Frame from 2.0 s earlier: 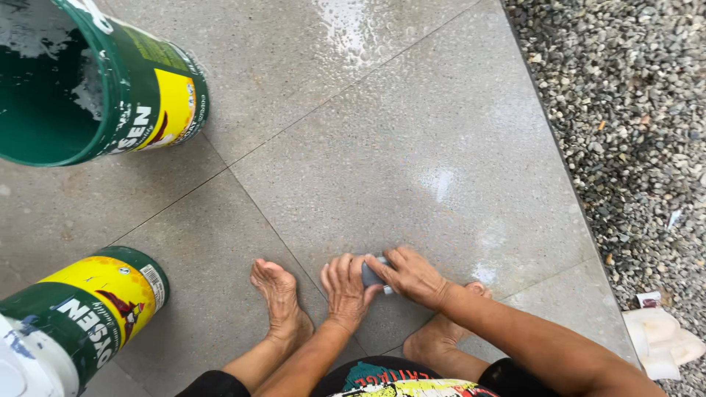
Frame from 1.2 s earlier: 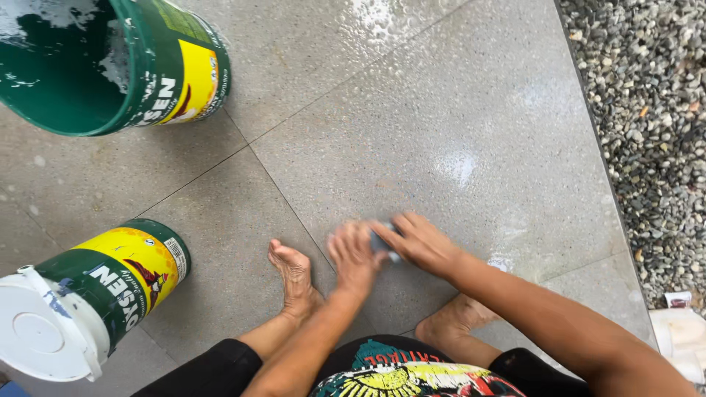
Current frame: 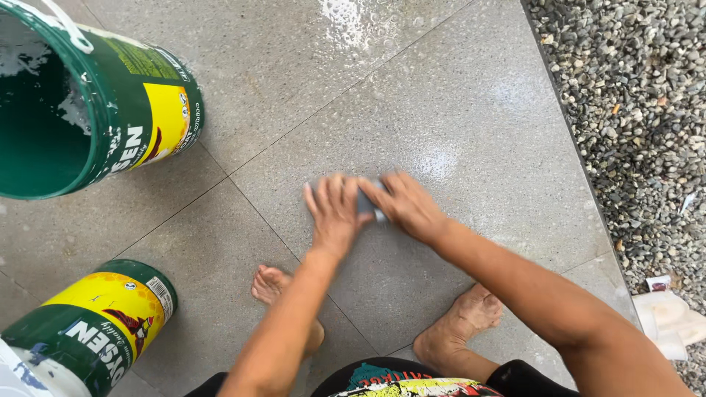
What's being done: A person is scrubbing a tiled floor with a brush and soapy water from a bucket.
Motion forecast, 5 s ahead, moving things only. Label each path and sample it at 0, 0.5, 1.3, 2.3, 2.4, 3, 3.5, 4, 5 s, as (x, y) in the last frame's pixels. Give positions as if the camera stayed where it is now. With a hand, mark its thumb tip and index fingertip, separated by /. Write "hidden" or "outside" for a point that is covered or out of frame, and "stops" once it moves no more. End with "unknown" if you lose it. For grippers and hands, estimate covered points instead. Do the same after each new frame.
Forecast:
grey scrub brush: (366, 201) (350, 201) (299, 153) (394, 104) (391, 174) (330, 104) (386, 247) (371, 72) (463, 188)
left hand: (370, 224)/(356, 185) (355, 219)/(341, 182) (308, 180)/(294, 135) (404, 134)/(391, 78) (392, 195)/(386, 149) (348, 134)/(327, 85) (395, 269)/(380, 233) (380, 110)/(368, 50) (447, 211)/(464, 170)
right hand: (367, 217)/(357, 186) (351, 216)/(346, 187) (307, 165)/(298, 141) (396, 135)/(396, 92) (397, 193)/(394, 165) (331, 117)/(327, 79) (399, 253)/(385, 235) (369, 103)/(371, 46) (452, 205)/(468, 175)

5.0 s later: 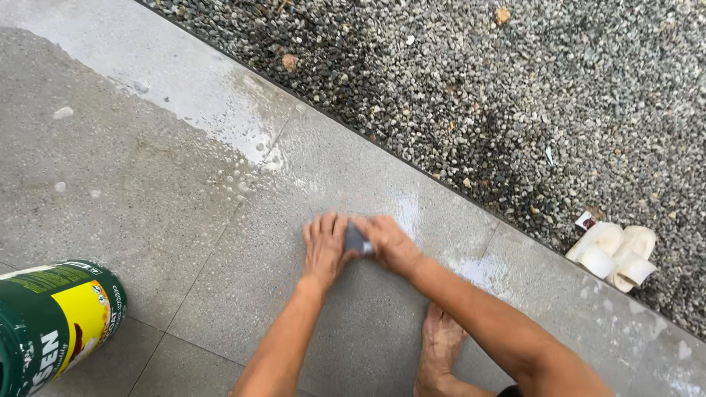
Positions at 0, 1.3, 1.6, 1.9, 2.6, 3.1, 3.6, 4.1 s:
grey scrub brush: (354, 237) (322, 286) (302, 205) (332, 316) (313, 252) (292, 230) (290, 250) (308, 274)
left hand: (357, 260)/(349, 224) (333, 300)/(311, 273) (316, 231)/(296, 196) (344, 329)/(323, 300) (324, 270)/(304, 239) (308, 248)/(283, 217) (309, 264)/(279, 234) (323, 292)/(300, 257)
right hand: (350, 255)/(348, 227) (323, 301)/(316, 277) (311, 233)/(296, 192) (342, 317)/(323, 300) (315, 266)/(309, 240) (297, 239)/(283, 218) (299, 252)/(285, 241) (320, 282)/(300, 260)

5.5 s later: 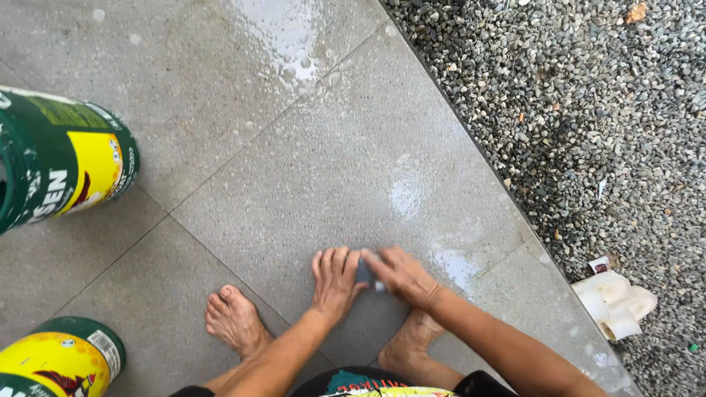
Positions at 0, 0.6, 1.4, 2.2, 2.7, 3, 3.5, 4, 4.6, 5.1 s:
grey scrub brush: (364, 272) (388, 38) (371, 197) (333, 201) (304, 109) (302, 131) (313, 218) (216, 240) (287, 152) (344, 206)
left hand: (366, 288)/(360, 253) (381, 73)/(393, 14) (372, 221)/(366, 185) (342, 224)/(327, 186) (320, 131)/(299, 90) (317, 153)/(297, 111) (327, 239)/(307, 209) (240, 246)/(202, 224) (299, 180)/(279, 141) (346, 229)/(335, 192)
right hand: (378, 273)/(363, 253) (388, 66)/(400, 13) (378, 205)/(370, 179) (353, 204)/(334, 192) (316, 131)/(300, 90) (313, 157)/(304, 124) (329, 226)/(309, 205) (218, 230)/(199, 219) (297, 156)/(282, 138) (359, 223)/(346, 191)

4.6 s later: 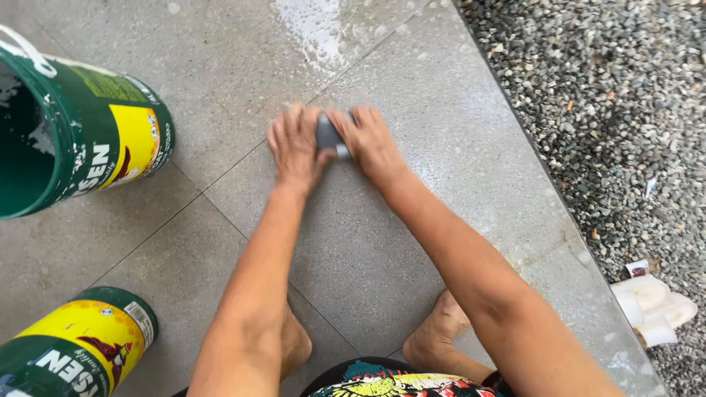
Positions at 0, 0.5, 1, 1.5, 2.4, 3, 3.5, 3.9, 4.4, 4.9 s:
grey scrub brush: (328, 132) (382, 193) (389, 230) (491, 164) (556, 202) (520, 260) (528, 151) (614, 255) (428, 115) (477, 149)
left hand: (336, 162)/(320, 120) (380, 216)/(373, 177) (382, 250)/(382, 213) (465, 183)/(497, 152) (538, 223)/(578, 190) (488, 264)/(539, 243) (472, 251)/(501, 215) (434, 219)/(455, 180) (422, 206)/(439, 173) (450, 163)/(479, 127)
right hand: (339, 138)/(325, 118) (398, 211)/(384, 177) (402, 236)/(394, 213) (473, 189)/(499, 155) (543, 224)/(576, 200) (501, 267)/(527, 247) (507, 175)/(555, 152) (565, 261)/(614, 253) (427, 140)/(453, 108) (481, 151)/(476, 139)

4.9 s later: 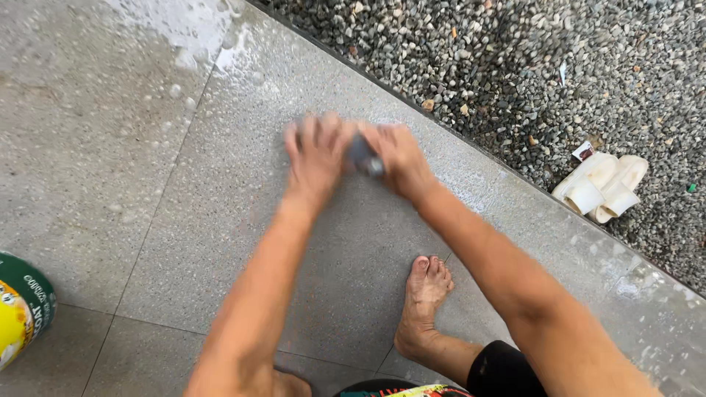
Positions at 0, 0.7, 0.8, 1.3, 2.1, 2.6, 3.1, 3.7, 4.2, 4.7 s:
grey scrub brush: (360, 151) (362, 208) (334, 150) (273, 96) (282, 306) (319, 307) (238, 226) (278, 259) (289, 257) (298, 255)
left hand: (348, 170)/(351, 129) (374, 228)/(350, 199) (351, 171)/(322, 132) (289, 123)/(262, 68) (301, 314)/(266, 291) (329, 313)/(299, 289) (263, 245)/(225, 212) (300, 270)/(267, 240) unknown
right hand: (359, 158)/(351, 145) (370, 224)/(357, 199) (339, 147)/(334, 144) (283, 102)/(268, 89) (304, 321)/(260, 316) (325, 322)/(306, 313) (255, 236)/(225, 224) (294, 275)/(268, 264) (313, 268)/(296, 266) (312, 270)/(278, 243)

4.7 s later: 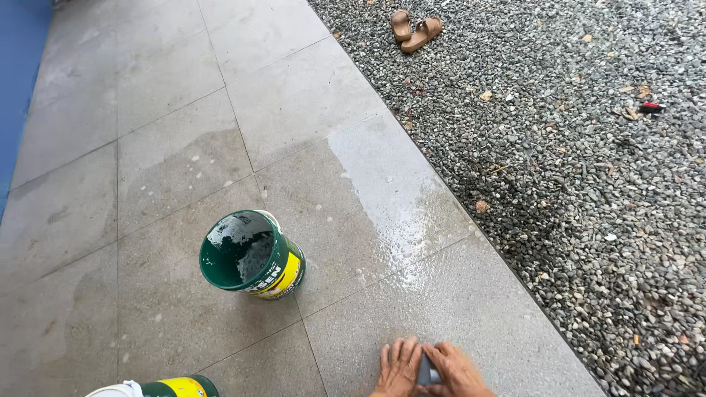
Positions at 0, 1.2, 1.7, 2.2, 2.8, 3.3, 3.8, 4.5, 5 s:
grey scrub brush: (425, 371) outside (437, 337) (439, 357) (435, 395) (424, 317) outside outside (425, 279)
left hand: (427, 384)/(424, 346) outside/(437, 392) (433, 358)/(435, 324) (437, 387)/(435, 344) (431, 373)/(433, 360) (420, 341)/(426, 308) outside/(429, 395) outside (422, 303)/(428, 268)
right hand: (424, 394)/(418, 351) outside (434, 348)/(436, 329) (443, 358)/(438, 346) (434, 387)/(424, 368) (429, 332)/(424, 306) outside outside (427, 286)/(425, 271)

